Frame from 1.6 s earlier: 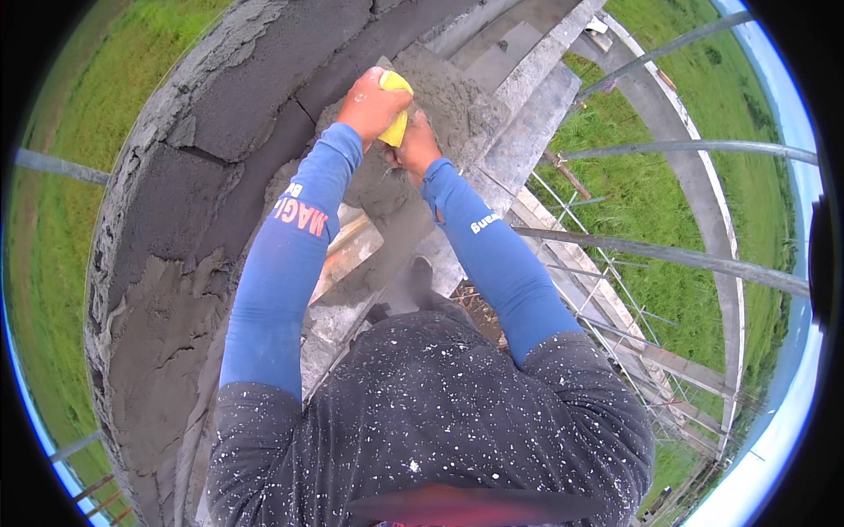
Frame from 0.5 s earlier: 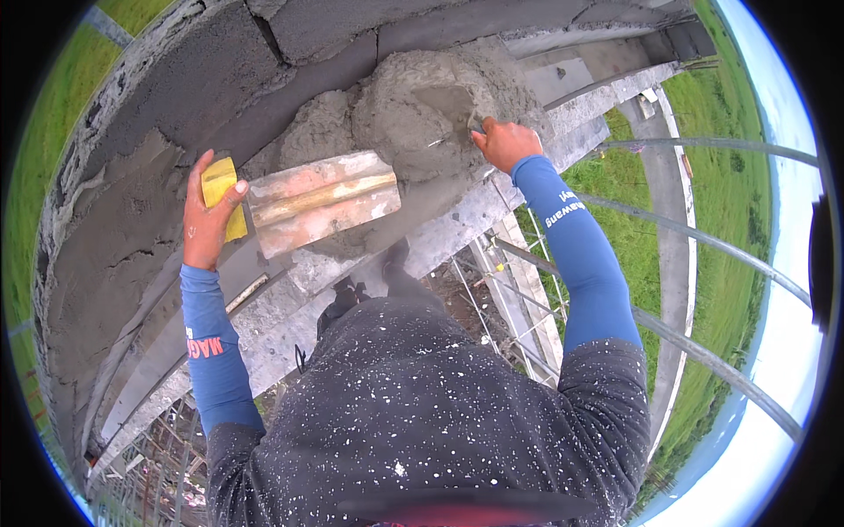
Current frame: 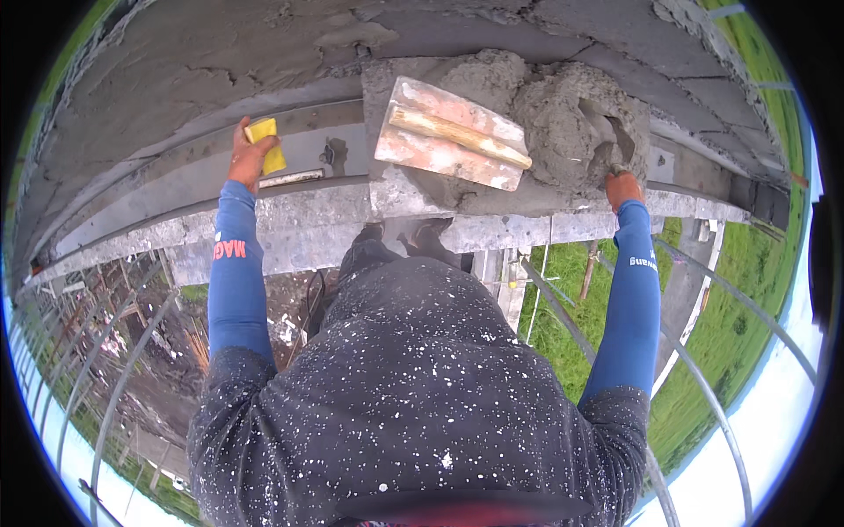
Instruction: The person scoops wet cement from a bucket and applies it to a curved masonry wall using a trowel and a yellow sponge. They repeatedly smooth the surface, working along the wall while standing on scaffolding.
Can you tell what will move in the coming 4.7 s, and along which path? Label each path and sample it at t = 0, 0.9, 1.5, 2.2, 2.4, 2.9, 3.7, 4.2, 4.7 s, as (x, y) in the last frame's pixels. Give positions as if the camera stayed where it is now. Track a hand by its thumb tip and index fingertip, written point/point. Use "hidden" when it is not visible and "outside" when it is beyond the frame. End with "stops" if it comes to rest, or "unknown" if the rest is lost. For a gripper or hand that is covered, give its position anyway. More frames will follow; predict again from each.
yellow sponge: (266, 145) (301, 144) stops
pointed metal trowel: (615, 138) (626, 161) (612, 156) (623, 143) (606, 148) (579, 159) (580, 162) (631, 163) (661, 142)
rectangular wooden plastering float: (452, 134) (445, 137) (460, 78) (438, 82) (448, 85) (427, 92) (431, 82) (507, 106) (563, 143)
left hand: (275, 140)/(249, 121) (434, 135)/(454, 121) (441, 88)/(457, 76) (454, 118)/(464, 113) (467, 122)/(473, 109) (448, 126)/(460, 115) (455, 142)/(467, 134) (540, 140)/(540, 125) (580, 141)/(594, 143)
right hand: (610, 170)/(617, 183) (616, 215)/(621, 224) (590, 190)/(589, 200) (621, 184)/(628, 189) (593, 183)/(597, 187) (573, 170)/(565, 184) (571, 172)/(564, 185) (627, 192)/(620, 209) (622, 218)/(633, 222)

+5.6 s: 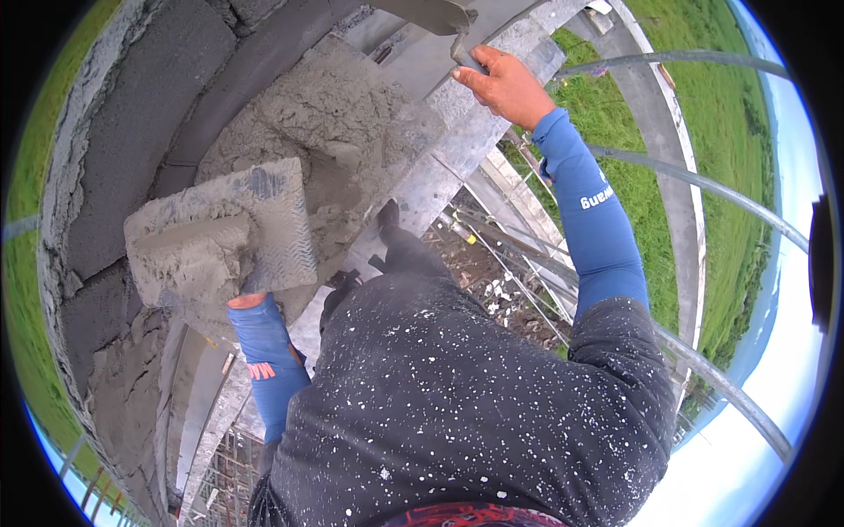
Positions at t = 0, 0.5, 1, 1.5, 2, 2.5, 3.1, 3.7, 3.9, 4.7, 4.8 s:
pointed metal trowel: (433, 13) (477, 64) (452, 40) (443, 46) (444, 46) outside (457, 17) outside outside (387, 11) (357, 2)
rectangular wooden plastering float: (222, 235) (253, 196) (264, 158) (278, 155) (342, 98) (402, 45) (411, 51) (437, 59) (419, 55) (424, 76) (413, 81)
left hand: (207, 266)/(226, 228) (234, 224)/(247, 187) (238, 191)/(252, 147) (265, 188)/(278, 145) (315, 127)/(328, 88) (389, 51)/(397, 30) (399, 46)/(404, 38) (427, 57)/(432, 46) (409, 55)/(415, 45) (412, 80)/(418, 68) (408, 80)/(409, 68)
right hand: (457, 76)/(470, 75) (493, 122)/(510, 132) (478, 74)/(488, 73) (467, 73)/(473, 70) (467, 76)/(471, 71) (497, 33)/(500, 34) (505, 14)/(500, 5) outside outside (426, 2)/outside outside

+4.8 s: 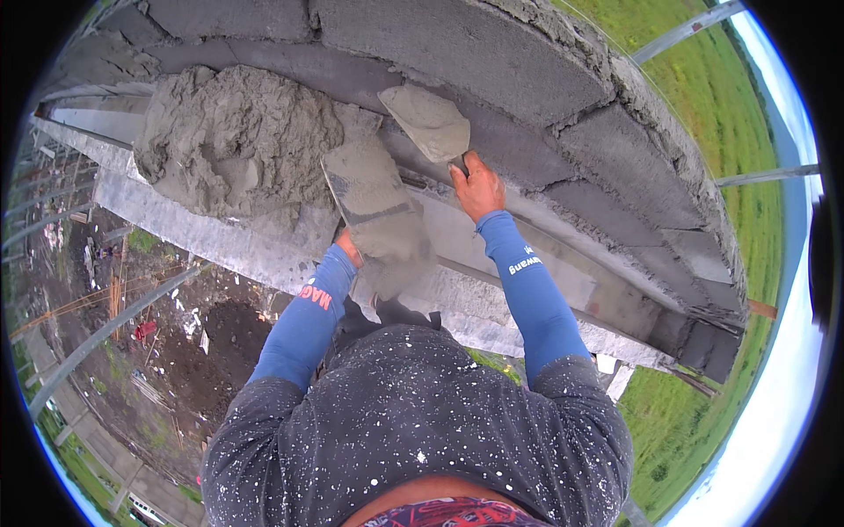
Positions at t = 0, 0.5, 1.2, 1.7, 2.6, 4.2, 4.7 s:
pointed metal trowel: (430, 125) (465, 73) (465, 149) (480, 108) (468, 220) (393, 99) (401, 70)
rectangular wooden plastering float: (377, 215) (401, 146) (394, 160) (388, 188) (394, 169) (357, 203) (393, 146)
left hand: (374, 209)/(392, 207) (404, 142)/(422, 133) (395, 156)/(414, 150) (404, 186)/(422, 183) (384, 165)/(405, 157) (342, 201)/(360, 192) (391, 148)/(396, 141)
right hand: (457, 169)/(467, 166) (510, 121)/(532, 146) (499, 191)/(514, 190) (512, 156)/(527, 161) (504, 247)/(518, 238) (421, 143)/(437, 146) (446, 102)/(465, 119)

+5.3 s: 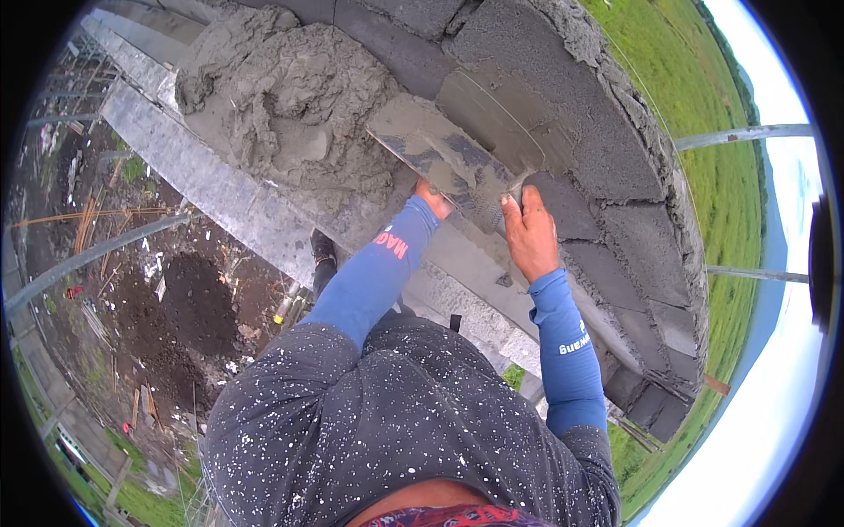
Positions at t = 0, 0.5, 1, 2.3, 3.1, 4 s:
pointed metal trowel: (494, 132) (341, 57) (342, 103) (449, 113) (443, 188) (489, 182)
rectangular wooden plastering float: (439, 158) (253, 178) (275, 167) hidden hidden hidden
left hand: (435, 156)/(453, 149) (244, 178)/(259, 162) (259, 156)/(270, 148) unknown
right hand: (501, 200)/(515, 206) (371, 96)/(381, 89) (362, 125)/(366, 123) (480, 185)/(496, 174) (480, 226)/(491, 219) (496, 226)/(504, 222)

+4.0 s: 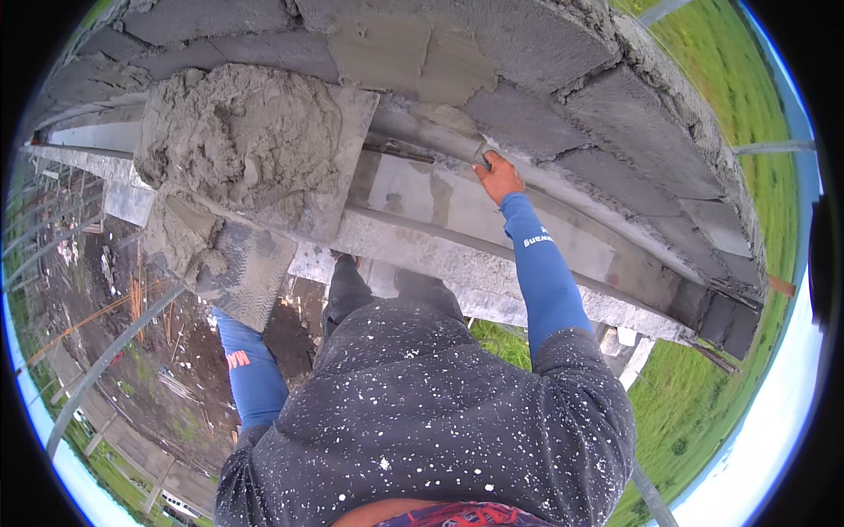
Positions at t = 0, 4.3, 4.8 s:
pointed metal trowel: (451, 125) (435, 75) (474, 2)
right hand: (475, 168)/(485, 160) (479, 119)/(495, 121) (532, 66)/(545, 81)

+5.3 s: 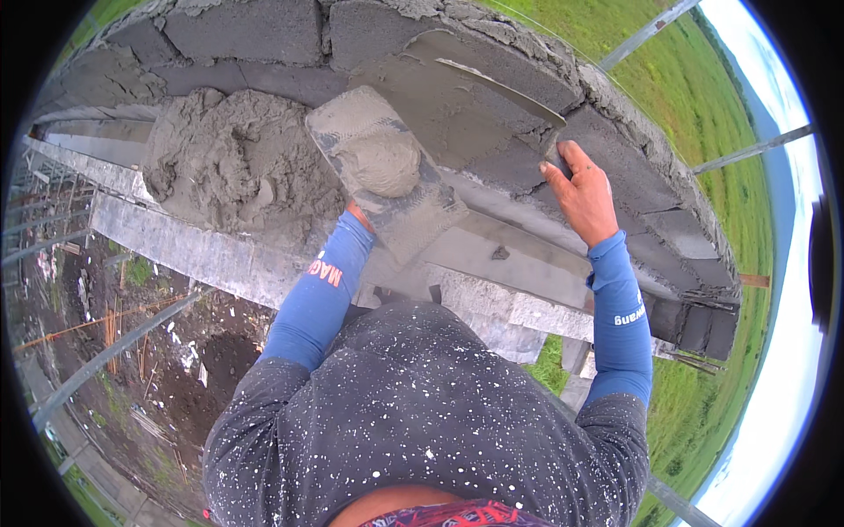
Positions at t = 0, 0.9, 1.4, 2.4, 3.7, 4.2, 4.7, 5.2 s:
pointed metal trowel: (508, 92) (404, 68) (447, 59) (452, 190) (525, 87) (471, 157) (305, 131) (265, 122)
rectangular wooden plastering float: (385, 171) (357, 177) (358, 180) (384, 164) (395, 187) (434, 174) (263, 222) (224, 282)
left hand: (373, 157)/(398, 142) (347, 170)/(370, 160) (354, 173)/(376, 164) (380, 157)/(402, 147) (388, 175)/(410, 169) (430, 166)/(444, 157) (258, 226)/(272, 208) (216, 286)/(227, 265)
right hand: (543, 170)/(556, 164) (428, 127)/(444, 121) (477, 116)/(481, 113) (497, 224)/(505, 211) (563, 145)/(564, 143) (519, 201)/(532, 193) (351, 152)/(363, 143) (304, 123)/(309, 116)

